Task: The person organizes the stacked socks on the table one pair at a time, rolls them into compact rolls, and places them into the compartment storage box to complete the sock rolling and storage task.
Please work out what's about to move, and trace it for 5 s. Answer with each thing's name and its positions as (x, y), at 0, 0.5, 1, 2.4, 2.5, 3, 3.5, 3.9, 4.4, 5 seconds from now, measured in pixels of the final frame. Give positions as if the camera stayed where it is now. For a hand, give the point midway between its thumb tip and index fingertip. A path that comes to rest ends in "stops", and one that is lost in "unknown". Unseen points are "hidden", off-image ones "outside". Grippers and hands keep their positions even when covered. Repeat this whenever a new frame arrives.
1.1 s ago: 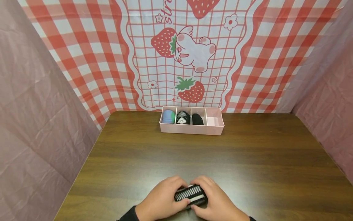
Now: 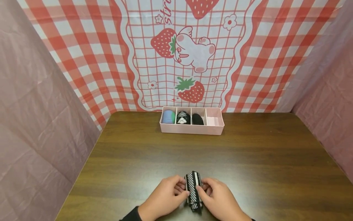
black and white striped sock roll: (194, 190) (197, 185) (197, 185) (196, 184) (196, 184) (197, 180) (209, 140) (216, 114) (213, 112) (210, 111)
left hand: (192, 187) (196, 187) (194, 185) (166, 114) stops
right hand: (200, 183) (198, 182) (199, 182) (198, 184) (197, 183) (199, 177) (212, 137) (219, 115) (215, 115) (214, 114)

